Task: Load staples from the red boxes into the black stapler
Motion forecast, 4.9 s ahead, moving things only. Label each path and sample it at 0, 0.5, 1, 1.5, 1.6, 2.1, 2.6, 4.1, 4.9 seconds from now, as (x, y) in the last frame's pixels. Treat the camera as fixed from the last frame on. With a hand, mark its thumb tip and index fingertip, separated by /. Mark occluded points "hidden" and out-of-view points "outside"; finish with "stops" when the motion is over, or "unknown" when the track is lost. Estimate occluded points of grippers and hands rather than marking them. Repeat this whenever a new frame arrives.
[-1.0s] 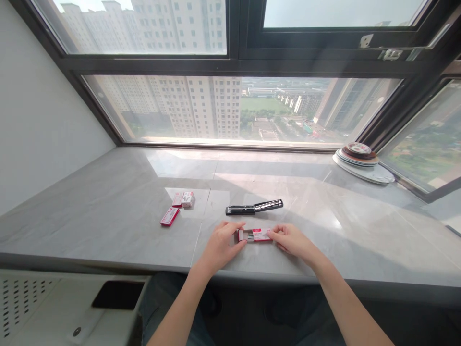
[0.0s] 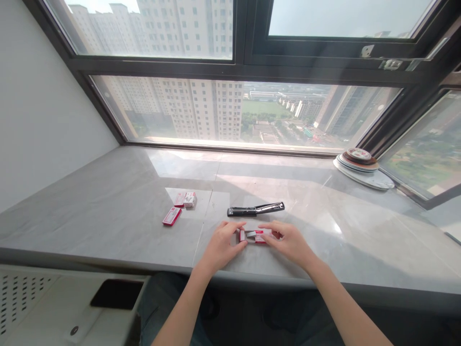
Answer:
black stapler: (256, 210) (256, 210) (256, 210) (262, 220) (266, 224) (265, 223) (266, 224) (258, 226) (256, 226)
red staple box: (259, 235) (260, 236) (255, 240) (255, 241) (255, 241) (255, 241) (255, 241) (236, 232) (248, 234)
left hand: (244, 242)/(249, 224) (245, 242)/(248, 224) (240, 227)/(242, 221) (244, 229)/(243, 222) (246, 232)/(245, 225) (246, 232)/(245, 225) (246, 231)/(245, 225) (241, 246)/(241, 222) (181, 217)/(172, 210)
right hand: (265, 235)/(262, 230) (267, 238)/(265, 232) (257, 244)/(255, 232) (254, 226)/(250, 226) (253, 224)/(250, 224) (253, 226)/(250, 222) (275, 228)/(273, 232) (260, 221)/(255, 218) (258, 220)/(257, 218)

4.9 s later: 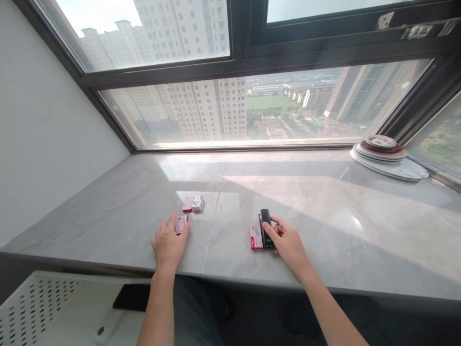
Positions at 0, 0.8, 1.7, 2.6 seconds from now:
red staple box: (181, 225) (257, 235) (257, 234) hidden
red staple box: (187, 205) (187, 205) (189, 222) (259, 233)
left hand: (189, 223)/(180, 215) (268, 254)/(262, 227) (193, 219)/(188, 215) (273, 248)/(263, 221)
right hand: (268, 223)/(267, 221) (267, 225)/(266, 222) (259, 251)/(277, 217) (264, 250)/(273, 220)

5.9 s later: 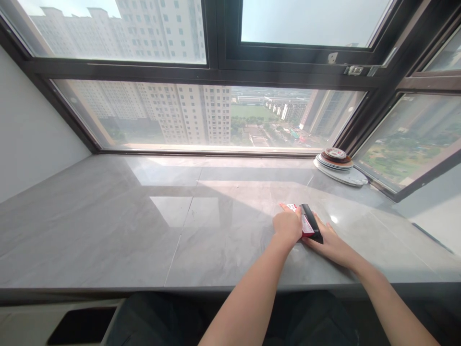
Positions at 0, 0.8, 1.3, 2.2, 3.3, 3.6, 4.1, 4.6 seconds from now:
left hand: (301, 210)/(283, 204) (285, 216)/(275, 206) (222, 249)/(219, 224) (224, 247)/(220, 223) stops
right hand: (304, 237)/(310, 212) (317, 234)/(328, 209) (240, 241)/(241, 221) (237, 243)/(238, 222) unknown

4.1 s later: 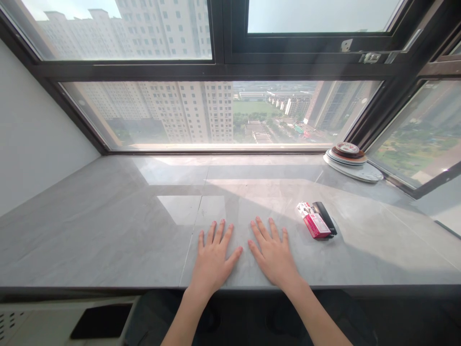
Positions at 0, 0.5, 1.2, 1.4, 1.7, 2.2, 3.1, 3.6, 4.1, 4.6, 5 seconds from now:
black stapler: (325, 218) (325, 218) (325, 218) (325, 218) (325, 218) (325, 218) (325, 219) (266, 224) (256, 231) stops
red staple box: (316, 232) (316, 232) (316, 232) (316, 232) (316, 232) (316, 232) (316, 232) (255, 238) (241, 236) (228, 235) (217, 233)
red staple box: (316, 228) (316, 228) (316, 228) (316, 228) (316, 228) (316, 228) (316, 228) (255, 234) (237, 227) (220, 219) (206, 214)
red staple box: (318, 224) (318, 224) (318, 224) (318, 224) (318, 224) (318, 224) (318, 224) (255, 227) (224, 228) (221, 227) (204, 210)
small white patterned box: (304, 209) (304, 209) (304, 209) (304, 209) (304, 209) (304, 209) (304, 209) (254, 213) (226, 213) stops

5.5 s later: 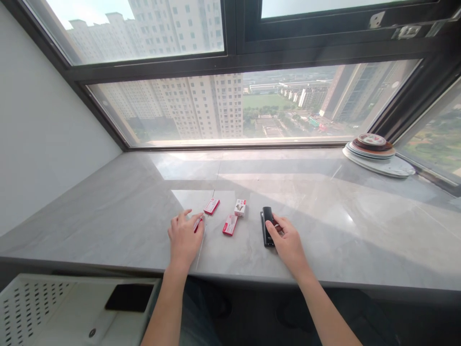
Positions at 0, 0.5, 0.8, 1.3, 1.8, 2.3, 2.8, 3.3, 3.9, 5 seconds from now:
black stapler: (268, 227) (273, 229) (253, 228) (268, 223) stops
red staple box: (230, 225) (236, 232) (251, 245) (251, 245) (252, 244) (261, 244) (252, 245) (247, 247) (247, 249) (259, 242)
left hand: (203, 222)/(206, 217) (241, 233)/(237, 223) (256, 252)/(256, 234) (250, 253)/(251, 233) (248, 253)/(250, 240) (247, 252)/(248, 240) (246, 253)/(248, 239) (245, 253)/(248, 242) (244, 254)/(247, 245) (238, 238)/(236, 244)
right hand: (269, 223)/(268, 215) (275, 233)/(271, 221) (252, 228)/(249, 219) (294, 206)/(283, 209) (264, 239)/(266, 251) (272, 232)/(274, 235) (248, 227)/(249, 229) (246, 246)/(247, 251) (244, 249)/(244, 252) (273, 246)/(276, 250)

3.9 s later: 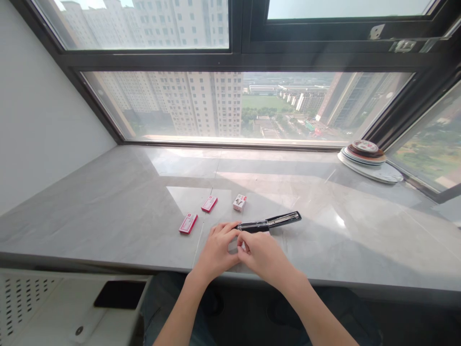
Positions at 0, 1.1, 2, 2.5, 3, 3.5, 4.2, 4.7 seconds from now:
black stapler: (269, 224) (269, 224) (269, 223) (247, 223) (266, 225) (266, 225) (263, 223) (251, 222)
red staple box: (245, 246) (257, 240) (251, 242) (251, 242) (194, 224) hidden hidden hidden
left hand: (241, 251)/(245, 242) (237, 236)/(234, 241) (253, 244)/(249, 228) (256, 248)/(250, 237) (204, 225)/(194, 213) (218, 223)/(214, 200) (247, 219)/(251, 203) (242, 221)/(245, 205)
right hand: (242, 246)/(242, 249) (271, 244)/(273, 248) (290, 223)/(285, 214) (247, 226)/(249, 222) (268, 228)/(269, 224) (268, 228)/(269, 223) (262, 219)/(259, 216) (252, 219)/(248, 214)

